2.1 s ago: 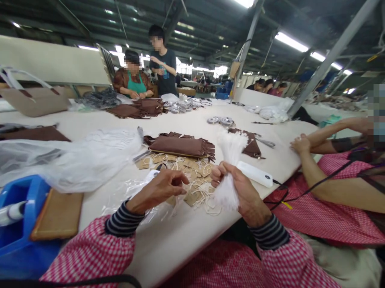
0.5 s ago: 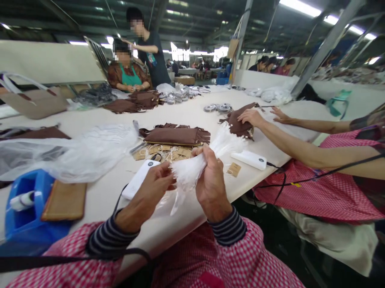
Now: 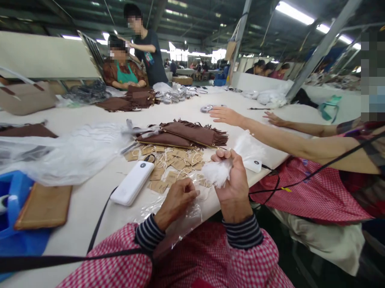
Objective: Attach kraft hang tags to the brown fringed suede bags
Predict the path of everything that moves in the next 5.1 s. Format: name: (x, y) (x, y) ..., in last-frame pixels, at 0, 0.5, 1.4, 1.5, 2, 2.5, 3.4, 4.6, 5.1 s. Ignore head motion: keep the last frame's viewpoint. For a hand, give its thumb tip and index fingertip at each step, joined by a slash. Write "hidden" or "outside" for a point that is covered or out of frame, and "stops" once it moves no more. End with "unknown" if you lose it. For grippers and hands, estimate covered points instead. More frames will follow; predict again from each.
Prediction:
bundle of white tag fasteners: (232, 162) (216, 176) (222, 176) (223, 178) (222, 182) (207, 252) (186, 165) (199, 144) (194, 148)
small clear plastic bag: (177, 222) (179, 224) (179, 217) (181, 217) (182, 212) (166, 231) (171, 199) (188, 164) (187, 166)
left hand: (200, 191)/(194, 196) (199, 194)/(196, 196) (193, 185)/(189, 193) (193, 182)/(189, 189) (193, 176)/(187, 183) (195, 188)/(190, 195) (172, 165)/(170, 173) (197, 123)/(195, 132) (183, 129)/(180, 136)
right hand: (229, 149)/(231, 158) (215, 167)/(211, 177) (206, 172)/(203, 183) (203, 178)/(201, 186) (203, 189)/(205, 185) (188, 238)/(179, 237) (170, 186)/(179, 191) (198, 135)/(204, 137) (223, 145)/(213, 124)

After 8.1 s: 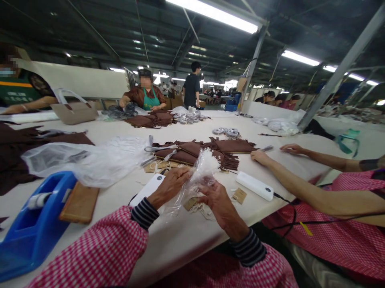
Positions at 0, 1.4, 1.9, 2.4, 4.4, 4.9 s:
bundle of white tag fasteners: (200, 174) (197, 196) (200, 196) (204, 186) hidden hidden
small clear plastic bag: (188, 192) (198, 200) (199, 198) (199, 187) hidden hidden
left hand: (193, 171)/(188, 183) (191, 202)/(190, 204) (190, 204)/(191, 200) (188, 187)/(190, 184) unknown
right hand: (200, 187)/(199, 181) (207, 193)/(204, 200) (212, 202)/(207, 202) (205, 181)/(202, 182) outside unknown

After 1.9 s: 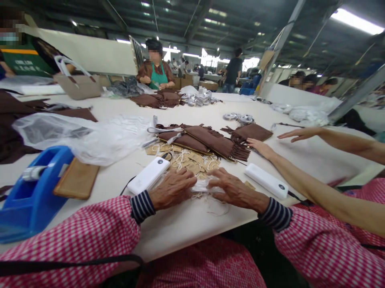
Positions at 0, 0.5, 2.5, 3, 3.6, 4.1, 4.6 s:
bundle of white tag fasteners: (203, 186) (208, 176) hidden hidden (162, 168) (158, 170) (159, 170)
small clear plastic bag: (202, 187) (202, 176) hidden hidden (160, 189) (156, 190) (155, 193)
strip of clear tape: hidden hidden outside outside outside outside (77, 211)
left hand: (191, 193)/(192, 188) (190, 175)/(193, 172) unknown
right hand: (215, 193)/(210, 193) (209, 170)/(207, 171) outside unknown

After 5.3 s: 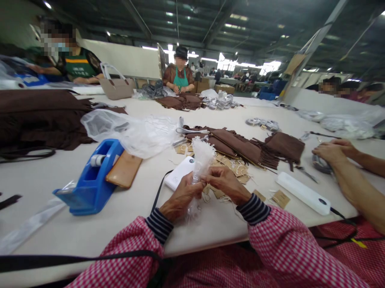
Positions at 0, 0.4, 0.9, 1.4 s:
bundle of white tag fasteners: (199, 170) (199, 173) (201, 172) (208, 174)
left hand: (209, 183)/(206, 182) (201, 169)/(200, 177) (199, 169)/(195, 191) (207, 174)/(208, 181)
right hand: (200, 176)/(209, 183) (204, 179)/(214, 184) (200, 176)/(204, 180) (200, 173)/(204, 175)

